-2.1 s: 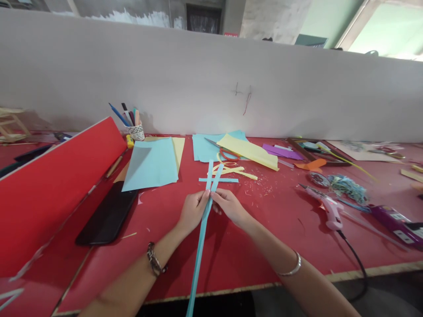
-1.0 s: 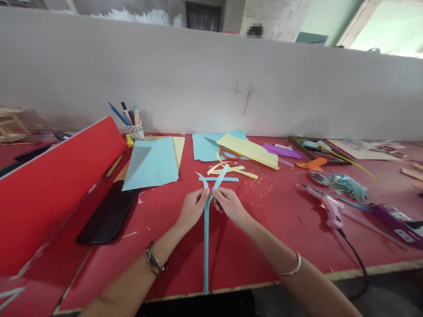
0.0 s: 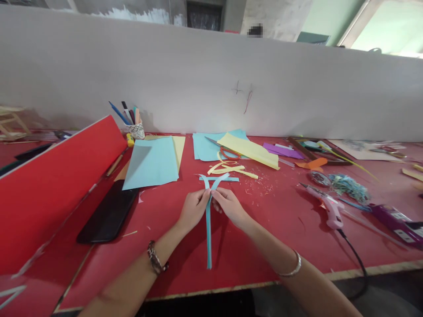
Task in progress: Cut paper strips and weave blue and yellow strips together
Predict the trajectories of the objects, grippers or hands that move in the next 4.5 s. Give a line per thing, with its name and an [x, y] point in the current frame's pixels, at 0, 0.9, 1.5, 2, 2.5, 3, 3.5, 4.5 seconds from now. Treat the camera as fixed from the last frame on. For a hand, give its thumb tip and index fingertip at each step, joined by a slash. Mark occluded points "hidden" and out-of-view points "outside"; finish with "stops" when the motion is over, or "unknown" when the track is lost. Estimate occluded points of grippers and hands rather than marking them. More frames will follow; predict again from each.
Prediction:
light blue paper strip: [207, 186] [208, 186] [209, 185] [205, 185] [205, 184] [206, 183] [200, 181] [205, 179]
light blue paper strip: [215, 184] [214, 184] [218, 184] [220, 183] [217, 183] [220, 179] [215, 179] [222, 174]
left hand: [212, 189]/[212, 206] [211, 190]/[210, 205] [212, 191]/[213, 208] [211, 190]/[206, 206] [211, 190]/[211, 211] [213, 192]/[214, 209] [206, 189]/[199, 205] [213, 192]/[210, 205]

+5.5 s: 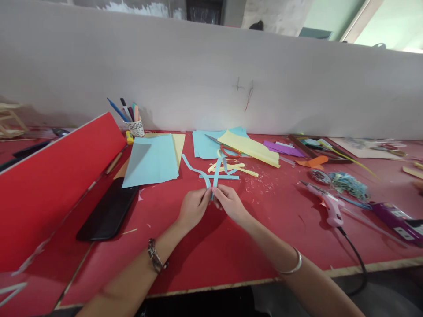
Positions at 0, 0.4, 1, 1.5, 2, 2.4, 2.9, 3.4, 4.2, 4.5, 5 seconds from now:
light blue paper strip: [200, 173] [198, 173] [195, 173] [172, 163] [209, 199] [223, 200] [217, 207] [213, 224] [212, 219] [216, 217] [212, 210]
light blue paper strip: [219, 164] [222, 165] [219, 167] [206, 195] stops
left hand: [212, 189]/[211, 206] [208, 186]/[203, 202] [201, 181]/[200, 198] [176, 162]/[181, 174] [196, 216]/[198, 232] [208, 219]/[206, 240] [202, 223]/[196, 233] [210, 228]/[204, 233] [199, 215]/[202, 218] [197, 213]/[198, 216] [180, 207]/[180, 212]
right hand: [211, 187]/[215, 200] [211, 190]/[216, 202] [209, 195]/[212, 203] [216, 188]/[214, 188] [211, 188]/[200, 190] [240, 178]/[236, 181] [231, 216]/[221, 193] [215, 227]/[217, 235] [215, 221]/[216, 228] [217, 222]/[219, 226] [230, 216]/[231, 221]

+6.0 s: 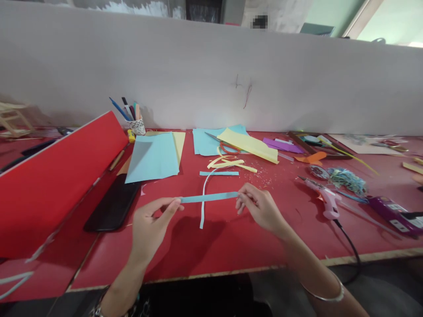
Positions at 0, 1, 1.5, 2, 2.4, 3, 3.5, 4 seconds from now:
light blue paper strip: [209, 197] [226, 202] stops
light blue paper strip: [204, 187] [210, 182] [228, 193] [206, 205] [214, 202] [217, 196] [219, 187] [221, 194]
left hand: [179, 199]/[181, 207] [211, 184]/[210, 187] [221, 199]/[217, 206] [212, 185]/[217, 209] [219, 198]/[218, 210] [218, 197]/[212, 205] [209, 186]/[209, 190] [218, 192]/[217, 200]
right hand: [239, 195]/[241, 203] [234, 190]/[235, 194] [224, 194]/[223, 200] [221, 195]/[229, 199] [224, 190]/[229, 189] [218, 199]/[217, 200] [227, 190]/[227, 196] [220, 197]/[219, 201]

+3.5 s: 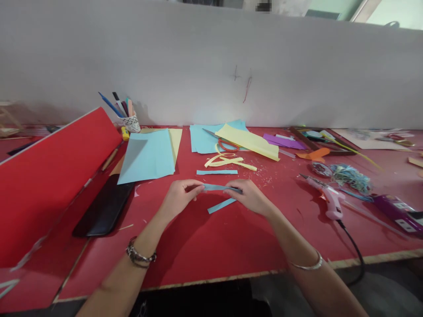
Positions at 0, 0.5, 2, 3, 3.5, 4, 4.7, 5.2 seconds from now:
light blue paper strip: [215, 188] [217, 196] [218, 183] [219, 174] [218, 182] [219, 189] [217, 191] [211, 193]
left hand: [205, 187]/[206, 191] [215, 193]/[214, 201] [200, 180]/[202, 188] [195, 175]/[197, 185] [196, 184]/[195, 194] [197, 191]/[193, 198] [208, 198]/[209, 192] [215, 196]/[214, 197]
right hand: [225, 190]/[225, 197] [216, 198]/[216, 202] [231, 188]/[231, 191] [240, 170]/[239, 183] [238, 178]/[244, 193] [240, 181]/[246, 191] [228, 189]/[223, 188] [223, 190]/[216, 193]

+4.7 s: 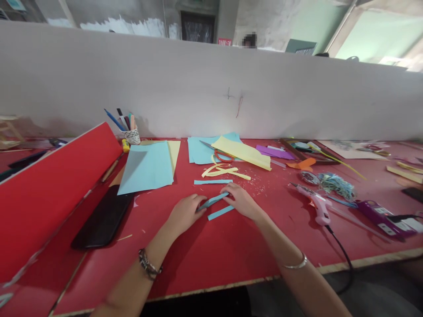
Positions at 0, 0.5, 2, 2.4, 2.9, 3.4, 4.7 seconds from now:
light blue paper strip: [213, 200] [207, 202] [200, 192] [200, 190] [200, 183] [197, 190] [203, 200]
yellow paper strip: [223, 172] [223, 172] [224, 172] [229, 161] [226, 176] [225, 179] [227, 210]
left hand: [204, 207]/[206, 201] [211, 204]/[211, 206] [202, 190]/[205, 200] [201, 191]/[202, 181] [197, 188]/[198, 192] [195, 191]/[197, 193] [201, 202]/[200, 183]
right hand: [224, 197]/[219, 197] [219, 198]/[212, 202] [233, 174]/[228, 176] [230, 171]/[233, 178] [225, 177]/[225, 189] [220, 180]/[223, 185] [226, 197]/[223, 206]

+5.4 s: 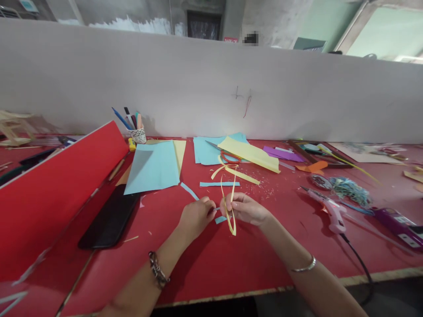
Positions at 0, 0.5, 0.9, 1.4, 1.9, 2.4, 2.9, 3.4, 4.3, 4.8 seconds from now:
light blue paper strip: [198, 199] [205, 194] [213, 196] [200, 192] [203, 196] [206, 192] [205, 187] [204, 179] [214, 189] [200, 188]
yellow paper strip: [233, 218] [236, 220] [237, 234] [237, 238] [235, 209] [222, 208] [214, 210] [204, 217] [191, 204] [209, 187]
left hand: [211, 210]/[211, 216] [208, 195]/[207, 197] [210, 199]/[212, 202] [216, 203]/[216, 200] [210, 198]/[202, 196] [209, 195]/[212, 186] [212, 196]/[209, 183] [203, 190]/[207, 187] [209, 192]/[208, 181] [201, 187]/[200, 180]
right hand: [232, 204]/[230, 211] [236, 206]/[232, 213] [234, 211]/[231, 220] [235, 213]/[231, 224] [235, 191]/[232, 196] [229, 195]/[229, 195] [225, 198]/[226, 202] [220, 200]/[216, 205] [223, 191]/[222, 185] [218, 196]/[219, 205]

